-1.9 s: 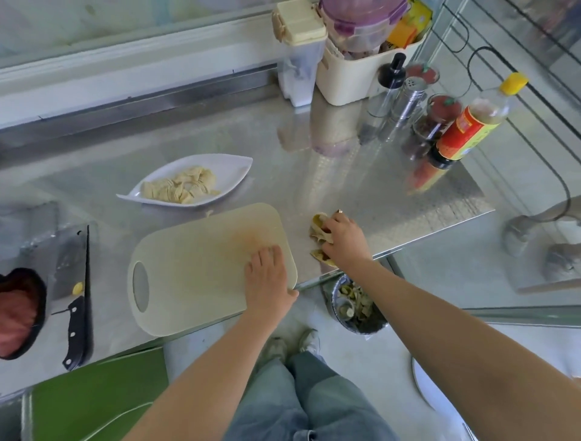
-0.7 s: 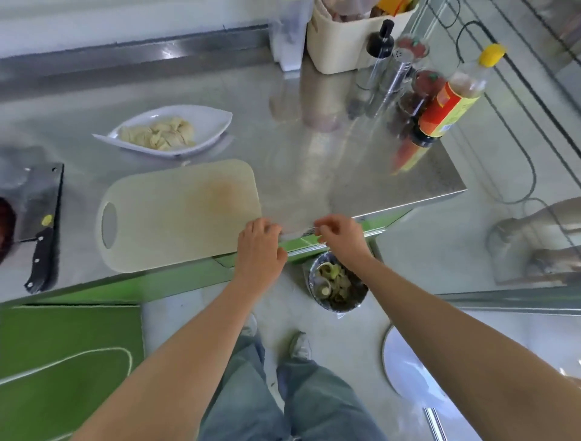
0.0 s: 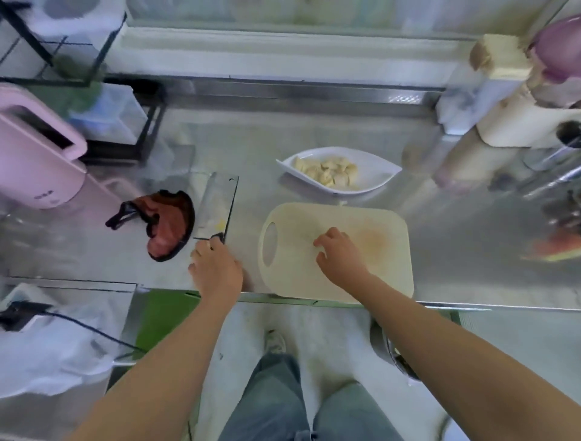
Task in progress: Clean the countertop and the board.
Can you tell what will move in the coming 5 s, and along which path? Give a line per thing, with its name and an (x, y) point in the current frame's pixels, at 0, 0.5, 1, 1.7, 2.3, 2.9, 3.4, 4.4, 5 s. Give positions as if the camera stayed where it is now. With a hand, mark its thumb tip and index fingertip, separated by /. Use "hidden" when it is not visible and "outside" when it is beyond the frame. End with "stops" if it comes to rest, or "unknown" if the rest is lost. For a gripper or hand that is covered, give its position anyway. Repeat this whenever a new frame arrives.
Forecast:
cleaver with black handle: (216, 218) (225, 199) (327, 215) (310, 218) (391, 228) (460, 247) (456, 241) stops
red cloth with black trim: (165, 223) (165, 223) (165, 223) (180, 222) (310, 231) (354, 212) (397, 226) (347, 242) (337, 237)
left hand: (229, 258)/(213, 244) (230, 235)/(221, 225) (306, 244)/(302, 237) (193, 224)/(185, 222) (297, 216)/(303, 210) (343, 199)/(350, 192) (392, 216)/(399, 205) (267, 246)/(252, 243) (262, 233)/(272, 248)
right hand: (323, 251)/(316, 241) (310, 227)/(302, 226) (331, 230)/(322, 223) (317, 226)/(316, 223) (398, 238)/(400, 238) (470, 251)/(464, 242) (438, 212)/(437, 193) (347, 255)/(347, 230) (344, 255)/(331, 233)

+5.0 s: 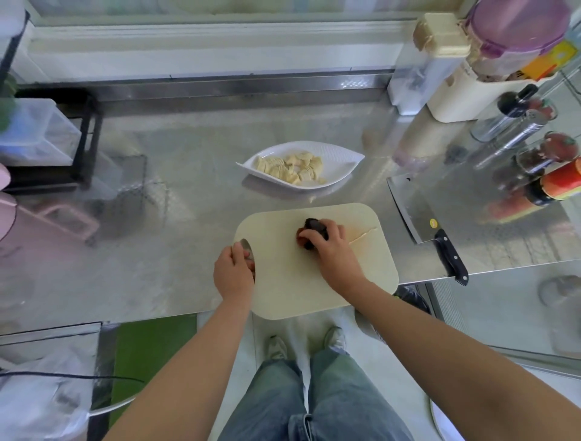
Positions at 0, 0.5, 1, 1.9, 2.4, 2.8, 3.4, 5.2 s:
cream plastic cutting board: (312, 259) (301, 260) (277, 263) (255, 263) (257, 247) (230, 238) (241, 271) (166, 235)
red cloth with black trim: (310, 234) (331, 233) (334, 239) (296, 249) (335, 215) (353, 230) (287, 261) (301, 231)
left hand: (233, 243)/(247, 256) (219, 243)/(232, 258) (192, 250)/(205, 261) (166, 257)/(183, 267) (153, 246)/(169, 255) (127, 254)/(147, 260) (147, 274)/(162, 282) (103, 298)/(117, 293)
right hand: (320, 252)/(304, 232) (337, 246)/(324, 228) (337, 249)/(327, 228) (308, 261)/(292, 241) (331, 207)/(327, 211) (349, 208)/(353, 215) (305, 235)/(304, 224) (301, 223)/(309, 212)

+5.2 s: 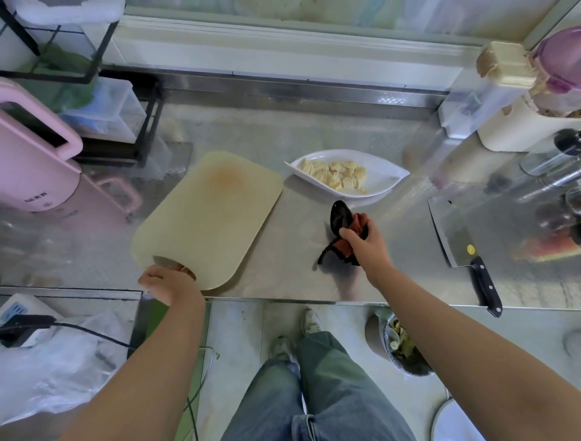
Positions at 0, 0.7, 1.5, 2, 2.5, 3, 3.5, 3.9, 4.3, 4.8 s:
cream plastic cutting board: (211, 220) (225, 197) stops
red cloth with black trim: (345, 235) (391, 222) (357, 213) (380, 214) (388, 226) (410, 224) (362, 229) (389, 277) (433, 282) (427, 318)
left hand: (150, 269)/(164, 266) (259, 218)/(256, 213) (303, 220)/(303, 207) (306, 209)/(311, 208) (314, 214)/(320, 211) (322, 237)/(324, 225) (319, 237)/(323, 225) (330, 247)/(332, 232) (339, 271)/(344, 252) (360, 285)/(364, 265)
right hand: (341, 228)/(349, 219) (390, 216)/(393, 210) (364, 217)/(360, 200) (390, 217)/(375, 196) (398, 225)/(376, 212) (418, 226)/(416, 205) (382, 233)/(357, 220) (403, 277)/(385, 271) (458, 298)/(442, 270) (451, 319)/(425, 305)

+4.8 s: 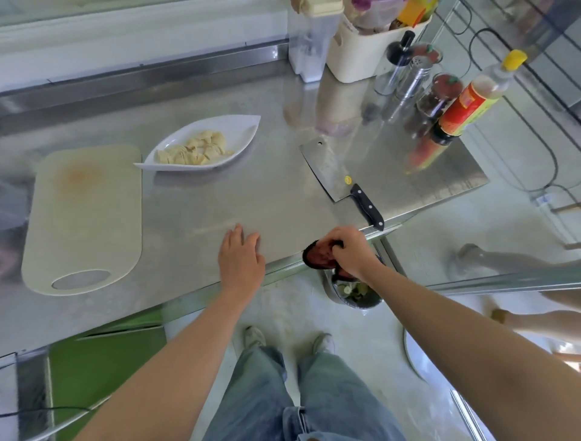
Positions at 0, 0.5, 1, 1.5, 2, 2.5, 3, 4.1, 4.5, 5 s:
cleaver with black handle: (337, 179) (337, 179) (337, 179) (337, 179) (337, 179) (337, 179) (334, 178) (351, 187) (329, 176) (336, 169)
red cloth with black trim: (323, 256) (346, 248) (278, 258) (297, 276) (329, 260) (312, 244) (280, 221) (313, 194) (253, 211) (292, 217)
left hand: (253, 251)/(254, 231) (271, 251)/(274, 238) (232, 257)/(236, 248) (237, 272)/(251, 267) (273, 271)/(278, 270) (304, 220)/(323, 226) (278, 207)/(268, 208) (311, 191)/(316, 187) (242, 213)/(230, 216) (287, 225)/(275, 211)
right hand: (343, 249)/(319, 245) (356, 235)/(337, 224) (289, 251)/(270, 232) (298, 263)/(292, 251) (337, 245)/(332, 236) (314, 234)/(304, 235) (359, 207)/(364, 189) (382, 201)/(383, 198) (355, 193)/(355, 195) (354, 188)/(355, 191)

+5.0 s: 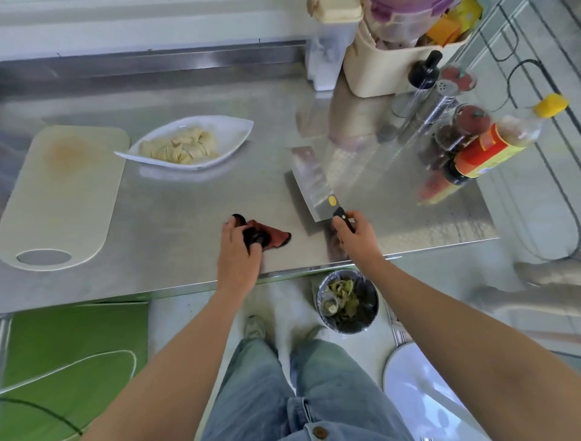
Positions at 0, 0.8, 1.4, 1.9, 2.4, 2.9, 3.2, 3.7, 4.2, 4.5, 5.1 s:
cleaver with black handle: (320, 193) (388, 210) (411, 215) (412, 212) (414, 190) (416, 168) (415, 169) stops
red cloth with black trim: (261, 235) (373, 264) (363, 260) (378, 271) (351, 217) (351, 205) (351, 205) (369, 245) (365, 290) (362, 292) (254, 318)
left hand: (253, 244)/(246, 226) (365, 264)/(365, 232) (358, 260)/(357, 242) (373, 273)/(378, 254) (349, 216)/(342, 210) (351, 200)/(342, 193) (352, 199)/(343, 193) (380, 251)/(366, 235) (347, 286)/(339, 278) (312, 296)/(312, 300) (235, 301)/(245, 295)
right hand: (334, 217)/(337, 220) (407, 237)/(407, 241) (425, 241)/(425, 244) (426, 240)/(427, 239) (424, 221)/(436, 213) (434, 209)/(443, 182) (432, 215)/(445, 188) (372, 243)/(369, 233) (381, 272)/(382, 276) (367, 270)/(367, 279) (258, 285)/(255, 296)

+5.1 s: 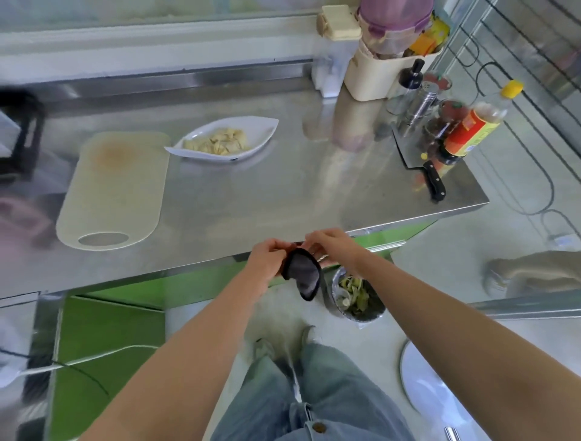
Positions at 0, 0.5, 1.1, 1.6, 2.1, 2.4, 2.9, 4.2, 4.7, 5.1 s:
red cloth with black trim: (303, 269) (267, 274) (194, 288) (130, 289) (119, 271) (88, 258) outside hidden hidden hidden
left hand: (284, 259)/(294, 251) (241, 266)/(247, 268) (188, 282)/(189, 264) (112, 285)/(109, 252) (117, 271)/(122, 265) (71, 255)/(82, 254) outside unknown
right hand: (306, 239)/(303, 251) (255, 249)/(265, 261) (200, 266)/(181, 245) (119, 249)/(130, 264) (100, 216)/(101, 222) (44, 208)/(46, 214) outside unknown

